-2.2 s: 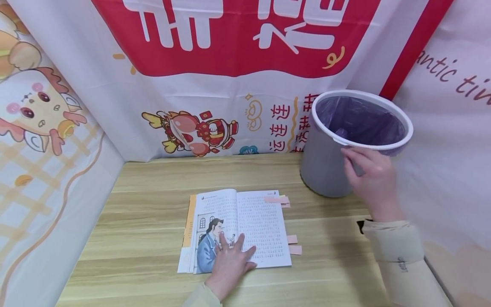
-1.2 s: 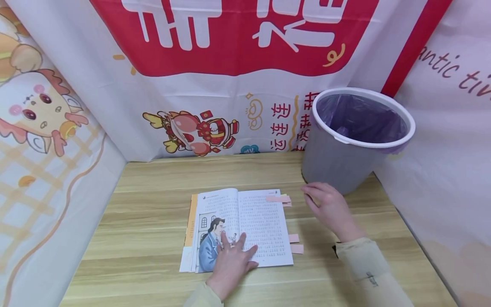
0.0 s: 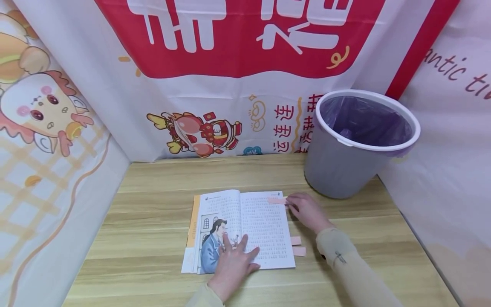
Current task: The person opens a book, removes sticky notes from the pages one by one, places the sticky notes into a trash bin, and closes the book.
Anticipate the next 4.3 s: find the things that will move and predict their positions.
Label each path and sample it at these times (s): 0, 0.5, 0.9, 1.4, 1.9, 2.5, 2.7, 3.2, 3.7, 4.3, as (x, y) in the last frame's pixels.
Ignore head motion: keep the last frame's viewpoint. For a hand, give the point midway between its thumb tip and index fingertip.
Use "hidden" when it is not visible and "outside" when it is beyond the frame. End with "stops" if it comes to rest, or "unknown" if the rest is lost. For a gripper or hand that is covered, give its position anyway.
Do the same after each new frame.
pink sticky note strip: (279, 200) (280, 200) (280, 200) (280, 201) (280, 200) (280, 201) (280, 201) (286, 185) (308, 161) (347, 133)
right hand: (283, 202) (281, 204) (280, 203) (280, 203) (281, 202) (281, 200) (284, 197) (295, 184) (321, 161) (360, 135)

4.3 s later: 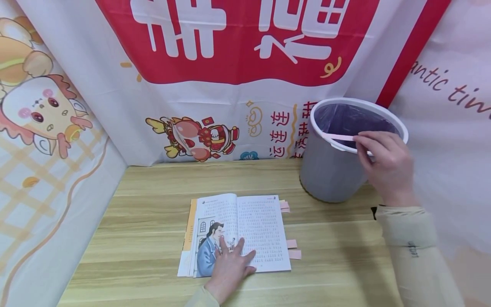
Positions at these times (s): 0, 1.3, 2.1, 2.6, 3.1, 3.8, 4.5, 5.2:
pink sticky note strip: (340, 137) (362, 128) hidden hidden hidden hidden hidden hidden
right hand: (352, 139) (370, 132) (370, 131) (365, 149) (341, 188) (308, 230) (284, 250) (279, 248)

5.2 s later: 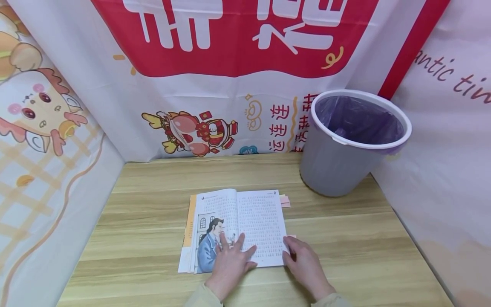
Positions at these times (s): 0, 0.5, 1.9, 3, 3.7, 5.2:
left hand: (253, 254) (253, 254) (245, 246) (220, 243) (196, 235) (222, 217)
right hand: (280, 244) (277, 245) (263, 242) (238, 247) (225, 252) (219, 258)

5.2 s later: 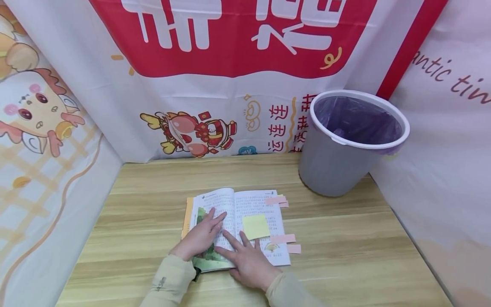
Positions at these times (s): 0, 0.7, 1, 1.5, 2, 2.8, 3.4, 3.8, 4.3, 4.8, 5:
yellow square sticky note: (255, 227) (255, 227) (255, 227) (254, 225) (253, 224) (253, 223) (252, 220) (252, 219) (255, 216) (260, 207) (266, 200)
left hand: (221, 218) (234, 228) (241, 243) (247, 249) (247, 249) unknown
right hand: (219, 258) (247, 245) (255, 236) (251, 232) (250, 232) (253, 231) (256, 226) (256, 222) (258, 216) (263, 205) (268, 199)

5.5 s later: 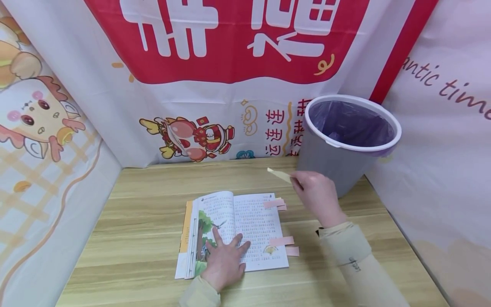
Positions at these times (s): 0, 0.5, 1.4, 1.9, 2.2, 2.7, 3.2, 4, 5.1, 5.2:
yellow square sticky note: (281, 176) (309, 143) (351, 122) (352, 126) (349, 128) hidden hidden hidden hidden hidden
right hand: (287, 177) (318, 146) (359, 124) (357, 129) (353, 130) (350, 131) (354, 122) (336, 151) (310, 210) (309, 213)

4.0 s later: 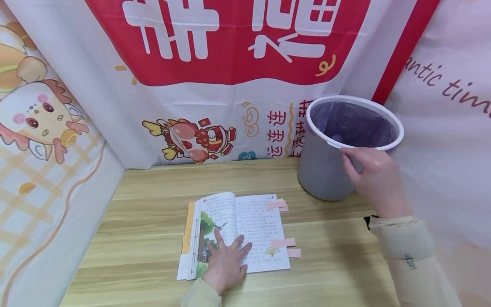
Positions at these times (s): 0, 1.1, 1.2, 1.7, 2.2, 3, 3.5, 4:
right hand: (338, 152) (312, 211) (311, 214) (304, 231) (293, 237) (282, 239) stops

